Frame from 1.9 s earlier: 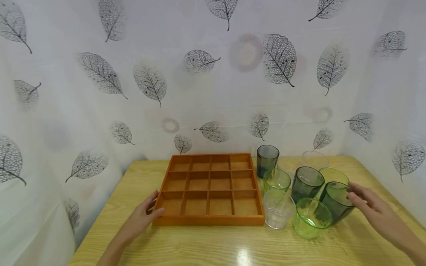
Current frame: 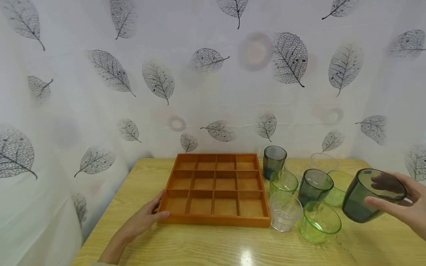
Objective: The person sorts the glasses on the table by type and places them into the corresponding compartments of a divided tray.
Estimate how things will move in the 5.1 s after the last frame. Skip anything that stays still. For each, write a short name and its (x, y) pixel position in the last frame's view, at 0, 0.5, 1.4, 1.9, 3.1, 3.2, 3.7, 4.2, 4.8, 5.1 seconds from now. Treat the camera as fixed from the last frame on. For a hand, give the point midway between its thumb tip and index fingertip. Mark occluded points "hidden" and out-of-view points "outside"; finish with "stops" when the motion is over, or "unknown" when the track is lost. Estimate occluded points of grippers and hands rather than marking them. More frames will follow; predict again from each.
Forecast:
dark gray glass: (373, 195) (357, 186) (292, 172) (262, 168) (227, 157) (225, 157) (218, 150) (208, 147) (207, 153) (205, 157)
right hand: (372, 182) (359, 171) (291, 160) (260, 156) (226, 146) (224, 146) (216, 139) (207, 137) (205, 144) (203, 149)

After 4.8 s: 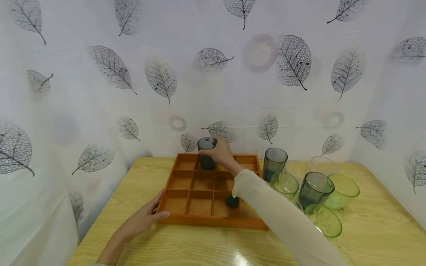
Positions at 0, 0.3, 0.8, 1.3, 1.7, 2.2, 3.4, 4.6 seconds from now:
dark gray glass: (274, 164) (274, 164) (274, 164) (274, 164) (274, 164) (274, 164) (277, 165) (277, 155)
right hand: (207, 144) (204, 150) (208, 144) (227, 145) (254, 148) (282, 148) (276, 155) (276, 142)

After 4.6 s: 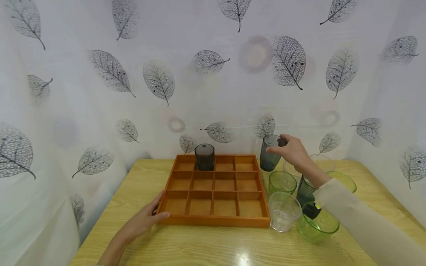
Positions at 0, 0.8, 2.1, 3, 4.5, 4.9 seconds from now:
dark gray glass: (272, 153) (256, 149) (230, 151) (226, 156) stops
right hand: (273, 141) (257, 137) (230, 139) (226, 147) (277, 156) (296, 161)

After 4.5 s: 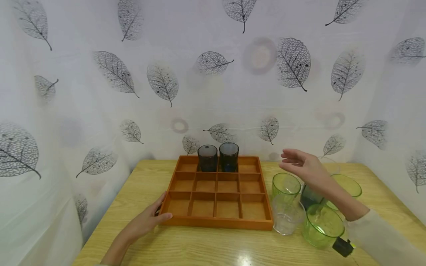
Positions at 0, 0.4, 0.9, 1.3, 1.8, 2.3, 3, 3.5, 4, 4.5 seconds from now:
dark gray glass: (312, 195) (312, 195) (312, 195) (312, 195) (312, 195) (319, 191) (319, 191) (324, 188) (331, 182) (334, 177)
right hand: (281, 158) (301, 163) (325, 171) (333, 178) (326, 182) (322, 184) (319, 184) (326, 180) (333, 169) (334, 163)

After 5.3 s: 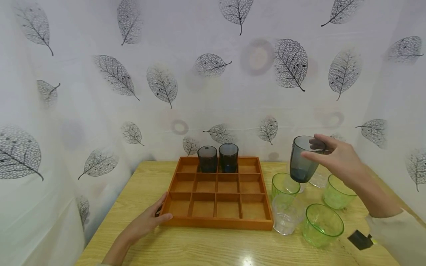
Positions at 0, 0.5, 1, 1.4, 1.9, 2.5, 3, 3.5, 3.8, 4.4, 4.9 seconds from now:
dark gray glass: (306, 159) (282, 150) (264, 146) (257, 148) (252, 152) (250, 156) stops
right hand: (308, 144) (283, 134) (264, 134) (256, 138) (253, 141) (250, 146) (251, 150) (260, 148) (264, 152) (283, 163) (300, 177)

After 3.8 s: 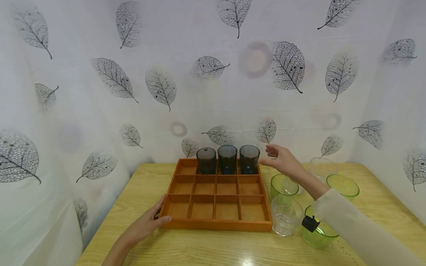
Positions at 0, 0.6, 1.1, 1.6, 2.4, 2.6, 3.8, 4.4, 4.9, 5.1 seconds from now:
green glass: (319, 229) (319, 229) (319, 229) (319, 229) (319, 229) (319, 229) (323, 228) (337, 215) (332, 199) (325, 192)
right hand: (262, 153) (281, 165) (298, 178) (314, 191) (328, 209) (327, 211) (327, 219) (340, 208) (338, 193) (332, 186)

